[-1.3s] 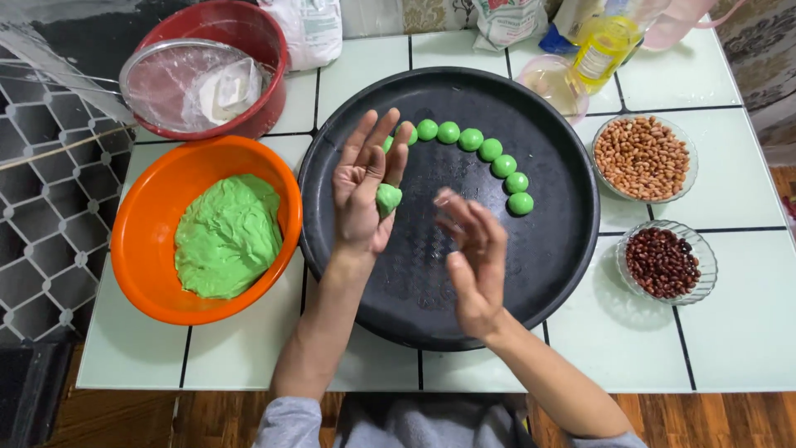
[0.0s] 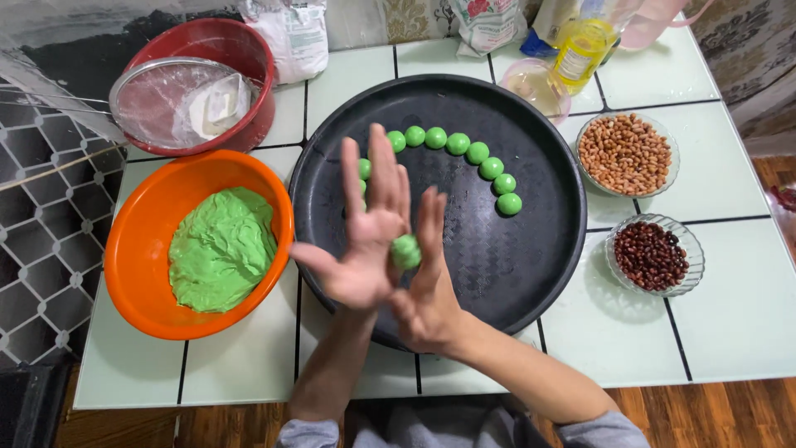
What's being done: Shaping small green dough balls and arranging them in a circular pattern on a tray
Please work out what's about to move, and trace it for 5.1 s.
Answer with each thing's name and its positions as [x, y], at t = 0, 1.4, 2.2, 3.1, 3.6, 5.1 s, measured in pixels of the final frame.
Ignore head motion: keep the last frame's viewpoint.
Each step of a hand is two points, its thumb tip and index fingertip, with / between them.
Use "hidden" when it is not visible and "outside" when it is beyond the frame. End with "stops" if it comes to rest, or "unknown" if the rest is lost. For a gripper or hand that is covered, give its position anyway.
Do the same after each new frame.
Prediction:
small green dough piece: [405, 251] [456, 209] [470, 221] [428, 219] [403, 218] [402, 188]
left hand: [296, 260]/[357, 146] [365, 241]/[397, 173] [355, 232]/[380, 170] [405, 206]/[406, 155] [360, 189]/[354, 112] [380, 172]/[414, 166]
right hand: [404, 291]/[434, 228] [491, 149]/[505, 93] [434, 206]/[454, 198] [418, 231]/[436, 153] [403, 231]/[450, 167] [457, 178]/[454, 157]

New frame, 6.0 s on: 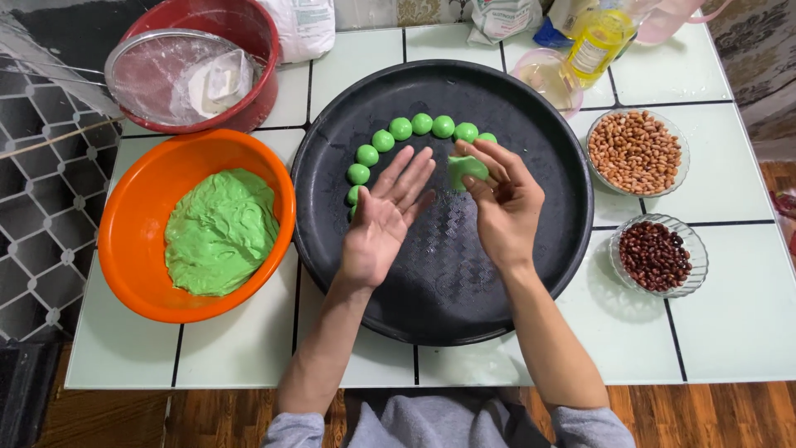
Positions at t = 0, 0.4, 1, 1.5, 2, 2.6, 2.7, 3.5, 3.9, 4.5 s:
small green dough piece: [466, 172] [440, 197] [438, 197] [431, 212] [422, 203] [405, 200] [411, 196] [411, 208] [395, 202] [409, 212]
left hand: [361, 190]/[412, 147] [460, 212]/[443, 166] [431, 191]/[440, 176] [442, 229]/[407, 159] [388, 201]/[410, 186] [404, 203]/[394, 177] [391, 205]/[396, 176] [392, 206]/[400, 182] [386, 194]/[393, 175] [413, 238]/[416, 180]
right hand: [457, 178]/[473, 139] [442, 196]/[461, 156] [439, 203]/[461, 157] [431, 219]/[439, 176] [432, 211]/[442, 168] [414, 213]/[420, 178] [413, 214]/[422, 176] [415, 213]/[420, 179] [404, 217]/[416, 177] [410, 225]/[413, 195]

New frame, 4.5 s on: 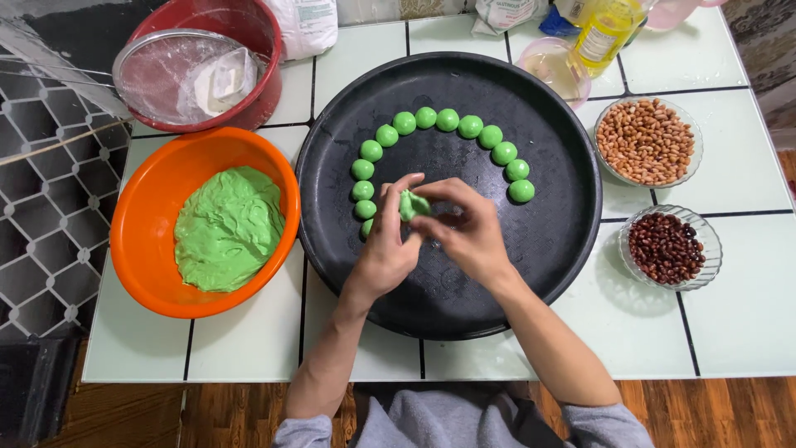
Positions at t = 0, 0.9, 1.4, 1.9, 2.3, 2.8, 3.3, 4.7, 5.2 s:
small green dough piece: [412, 205] [422, 196] [434, 194] [434, 204] [434, 200] [429, 192] [413, 184] [434, 191] [446, 231]
left hand: [416, 232]/[418, 173] [399, 194]/[416, 174] [431, 205]/[425, 184] [404, 195]/[415, 175] [435, 213]/[430, 182] [424, 197]/[422, 185] [411, 191]/[413, 171] [394, 219]/[418, 167] [418, 205]/[415, 204]
right hand: [412, 218]/[415, 188] [444, 190]/[436, 175] [445, 196]/[448, 175] [452, 199]/[446, 180] [450, 192]/[442, 177] [450, 192]/[444, 182] [419, 240]/[428, 177] [442, 197]/[441, 181] [452, 235]/[453, 232]

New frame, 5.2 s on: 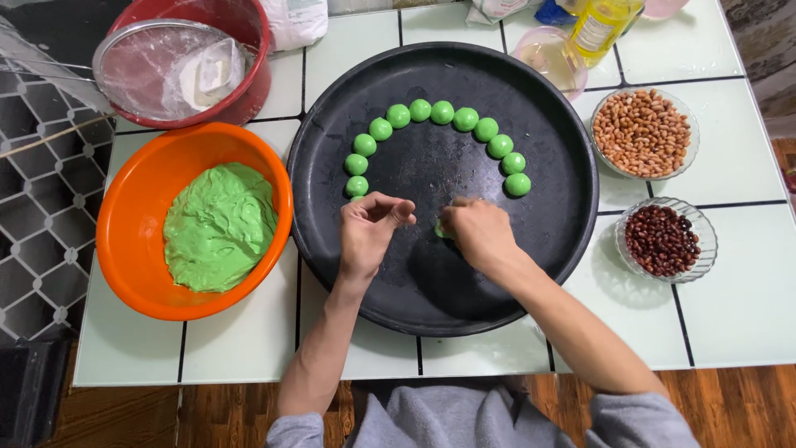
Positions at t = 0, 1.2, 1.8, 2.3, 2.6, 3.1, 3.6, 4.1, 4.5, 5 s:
small green dough piece: [443, 228] [444, 225] [444, 225] [440, 220] [429, 199] [426, 194] [424, 205] [425, 201] [419, 196] [418, 200]
left hand: [414, 202]/[410, 201] [443, 189]/[434, 159] [415, 198]/[423, 197] [444, 213]/[436, 188] [428, 194]/[426, 182] [415, 189]/[416, 181] [440, 208]/[406, 167] [420, 191]/[419, 180] [406, 189]/[410, 182] [413, 192]/[415, 183]
right hand: [449, 231]/[449, 228] [438, 180]/[424, 172] [449, 201]/[448, 201] [442, 218]/[441, 207] [430, 210]/[432, 185] [429, 209]/[432, 177] [436, 211]/[425, 192] [436, 202]/[435, 175] [434, 198]/[436, 165] [428, 210]/[433, 172]

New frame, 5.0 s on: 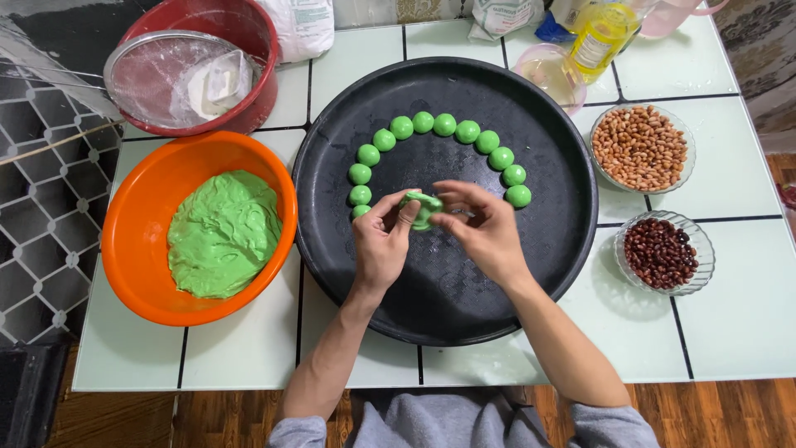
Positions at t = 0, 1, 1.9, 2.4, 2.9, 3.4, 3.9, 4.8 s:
small green dough piece: [423, 210] [431, 209] [424, 219] [428, 226] [427, 218] [437, 216] [434, 220] [432, 220]
left hand: [419, 202]/[420, 194] [431, 211]/[432, 201] [419, 200]/[427, 186] [424, 201]/[442, 195] [426, 212]/[435, 195] [440, 229]/[435, 194] [434, 215]/[428, 201] [429, 214]/[437, 205]
right hand: [432, 220]/[438, 183] [442, 217]/[453, 193] [447, 228]/[432, 226] [437, 236]/[438, 223] [436, 227]/[449, 195] [444, 220]/[455, 191] [444, 226]/[453, 192] [444, 231]/[441, 226]

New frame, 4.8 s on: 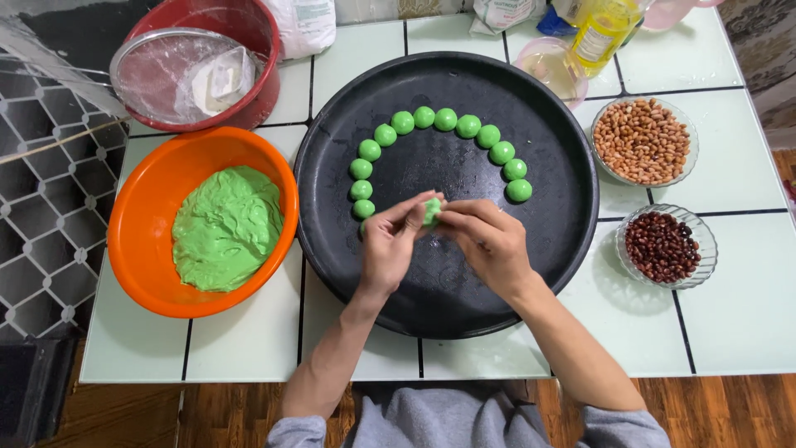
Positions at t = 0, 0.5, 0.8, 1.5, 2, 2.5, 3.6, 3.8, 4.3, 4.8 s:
small green dough piece: [430, 210] [435, 206] [423, 209] [430, 205] [424, 204] [432, 205] [443, 133] [442, 104] [437, 131] [428, 149]
left hand: [428, 205]/[436, 196] [428, 208]/[437, 188] [430, 209]/[428, 190] [425, 199]/[437, 182] [420, 206]/[416, 175] [437, 212]/[435, 183] [449, 145]/[444, 124] [433, 109]/[438, 94] [434, 121]/[440, 119] [432, 140]/[429, 124]
right hand: [443, 221]/[439, 216] [447, 212]/[451, 189] [444, 216]/[441, 193] [439, 214]/[454, 181] [438, 214]/[455, 179] [444, 210]/[453, 173] [443, 136]/[448, 90] [452, 100]/[477, 52] [445, 138]/[464, 89] [446, 153]/[456, 106]

